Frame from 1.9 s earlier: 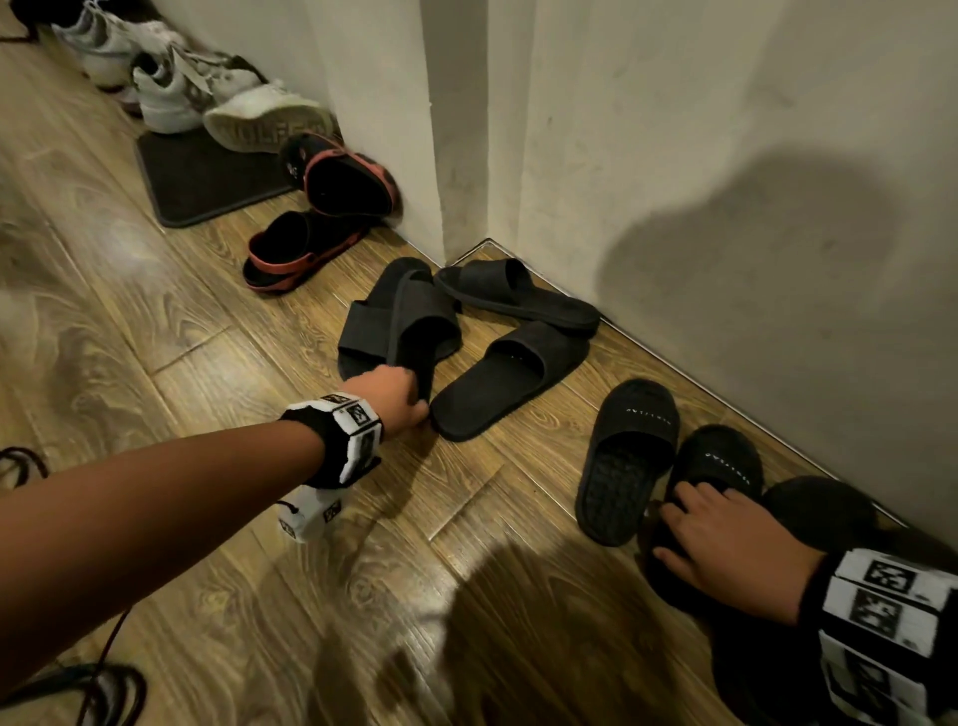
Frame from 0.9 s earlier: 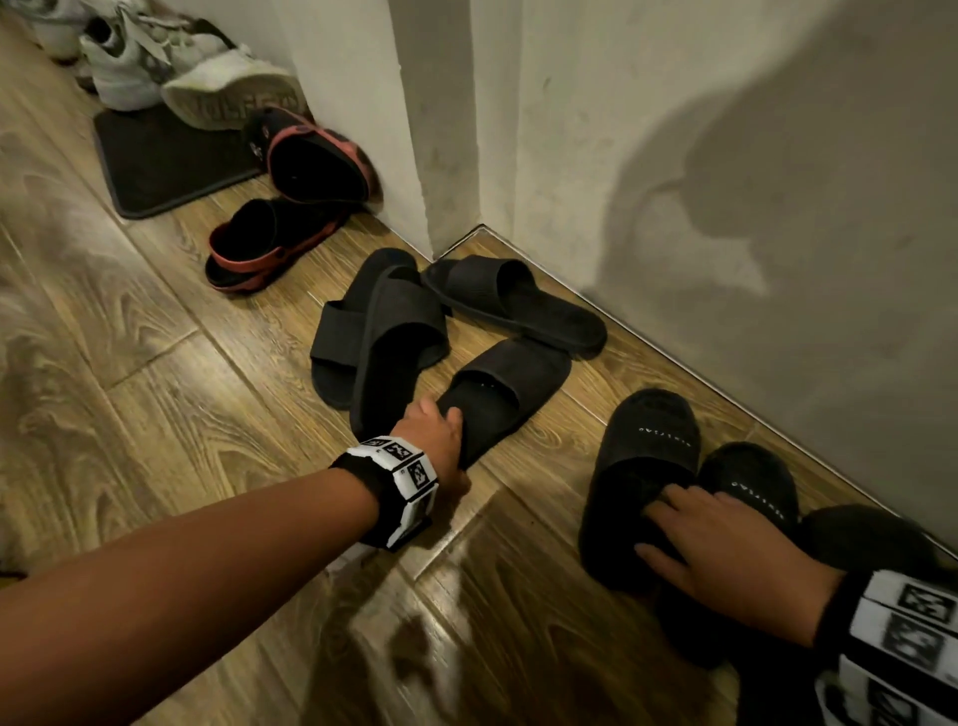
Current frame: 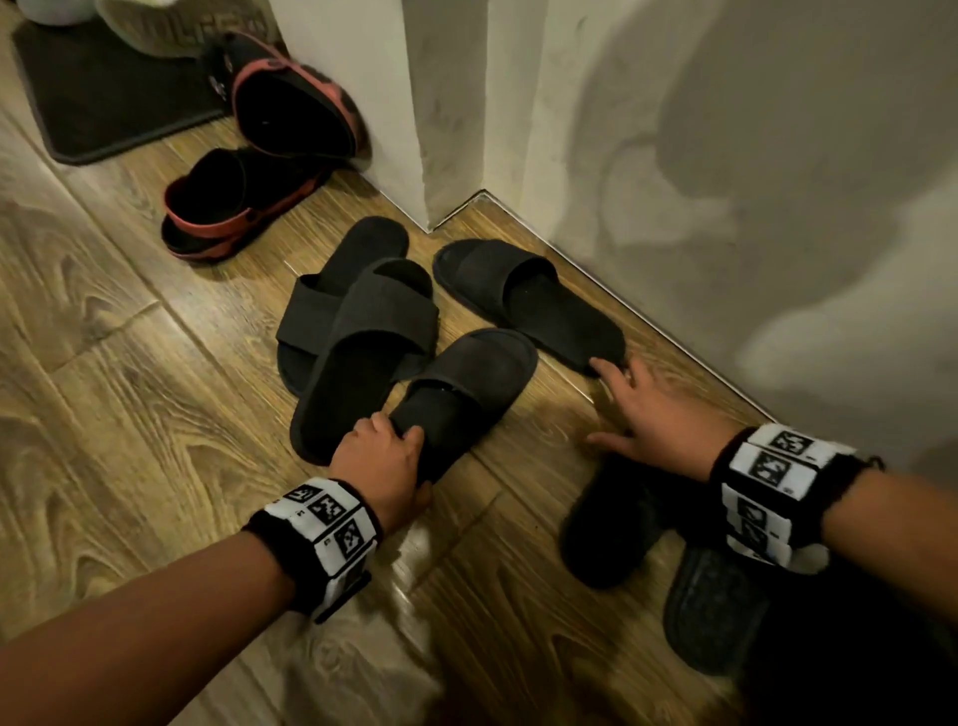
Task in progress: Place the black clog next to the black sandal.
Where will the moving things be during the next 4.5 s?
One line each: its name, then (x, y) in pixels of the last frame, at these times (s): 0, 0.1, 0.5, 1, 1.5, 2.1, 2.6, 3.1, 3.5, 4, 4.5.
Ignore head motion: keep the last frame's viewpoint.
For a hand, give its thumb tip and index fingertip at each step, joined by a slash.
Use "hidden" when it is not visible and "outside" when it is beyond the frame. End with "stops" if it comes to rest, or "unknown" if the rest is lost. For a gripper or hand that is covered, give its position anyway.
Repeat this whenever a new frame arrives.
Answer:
plain black slide sandal: (457, 401) (457, 398) (462, 398) (448, 371) (429, 373) (511, 361) (514, 362) (528, 354) (533, 354) (518, 359) (518, 359)
plain black slide sandal: (530, 304) (528, 303) (526, 302) (547, 306) (548, 398) (576, 418) stops
plain black slide sandal: (364, 359) (364, 359) (364, 359) (364, 359) (364, 359) (364, 359) (364, 359) (364, 359) (364, 359) (316, 348) (373, 402)
left hand: (429, 481)/(407, 435) (430, 481)/(407, 434) (439, 480)/(410, 428) (441, 454)/(410, 396) (430, 449)/(397, 382) (497, 425)/(484, 362) (493, 456)/(464, 360) (495, 461)/(494, 382) (494, 461)/(494, 385) (324, 391)/(297, 347) (324, 388)/(322, 354)
right hand: (585, 440)/(595, 364) (594, 452)/(606, 388) (574, 397)/(582, 343) (542, 451)/(557, 399) (511, 553)/(513, 477) (641, 648)/(616, 562) (703, 620)/(666, 542) (680, 641)/(652, 546) (651, 628)/(626, 533) (614, 608)/(593, 517) (609, 603)/(586, 517)

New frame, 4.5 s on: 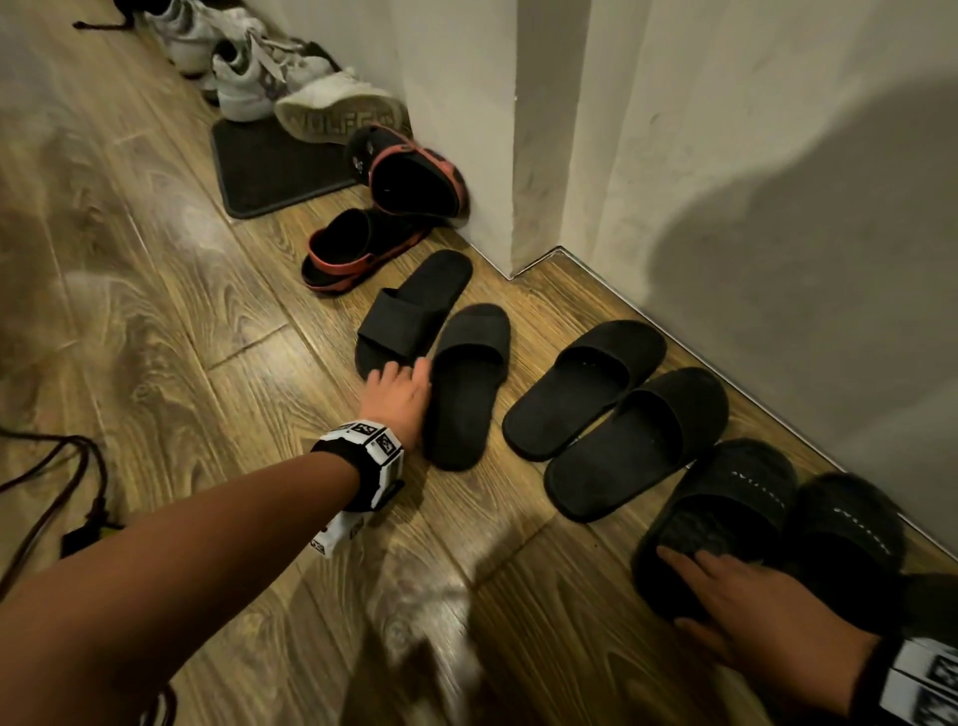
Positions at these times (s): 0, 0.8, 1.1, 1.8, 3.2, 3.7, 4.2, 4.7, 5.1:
plain black slide sandal: (467, 385) (467, 385) (467, 385) (467, 385) (431, 323) (441, 314) (456, 306) (449, 311) (425, 318)
plain black slide sandal: (412, 311) (412, 323) (438, 234) (512, 354) (511, 359) (492, 359) (478, 369) (480, 377) (463, 384)
left hand: (416, 398)/(417, 370) (399, 337)/(398, 327) (415, 274)/(408, 266) (484, 354)/(475, 340) (460, 326)/(438, 324) (468, 339)/(457, 321) (459, 343)/(456, 326) (470, 348)/(461, 333) (410, 358)/(413, 343)
right hand: (665, 615)/(645, 534) (673, 603)/(650, 527) (673, 594)/(654, 521) (683, 604)/(664, 531) (659, 563)/(642, 502) (657, 556)/(646, 482) (655, 565)/(640, 490) (647, 568)/(631, 494) (611, 525)/(600, 463)

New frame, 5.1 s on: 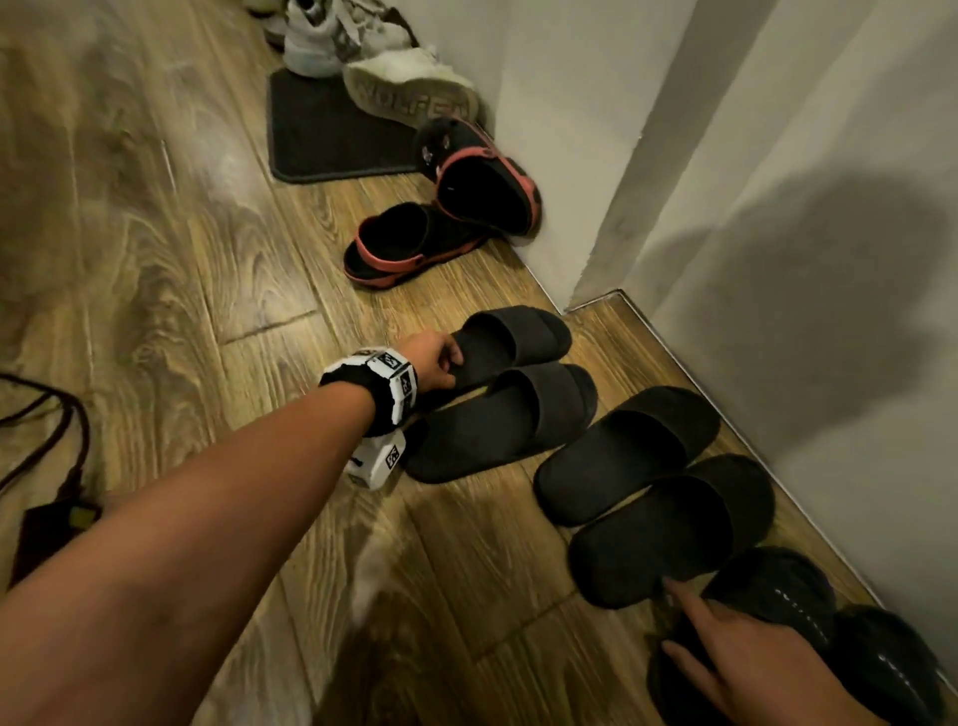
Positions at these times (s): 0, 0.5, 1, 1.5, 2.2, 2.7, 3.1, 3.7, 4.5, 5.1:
plain black slide sandal: (482, 352) (464, 341) stops
plain black slide sandal: (500, 422) (500, 422) (500, 419) (487, 413) (474, 425) stops
black clog with red strap: (479, 180) (479, 180) (479, 180) (471, 175) (445, 276) (437, 279) (449, 283) stops
black clog with red strap: (413, 242) (413, 242) (413, 242) (413, 242) (413, 242) (413, 242) (399, 225) (368, 243) (420, 201) (356, 161)
left hand: (447, 381)/(452, 365) (447, 366)/(445, 366) (444, 464)/(452, 411) (433, 469)/(431, 411) (350, 394)/(347, 368) (321, 361)/(325, 348) (391, 236)/(384, 222) (354, 238)/(337, 214) (409, 261)/(404, 207) (361, 418)/(379, 375)
right hand: (651, 636)/(643, 555) (554, 462)/(553, 432) (493, 285)/(508, 266) (493, 218)/(513, 216) (374, 329)/(415, 343) (422, 305)/(433, 302) (458, 348)/(471, 308) (439, 351)/(460, 312) (439, 368)/(450, 322) (487, 215)/(471, 210)

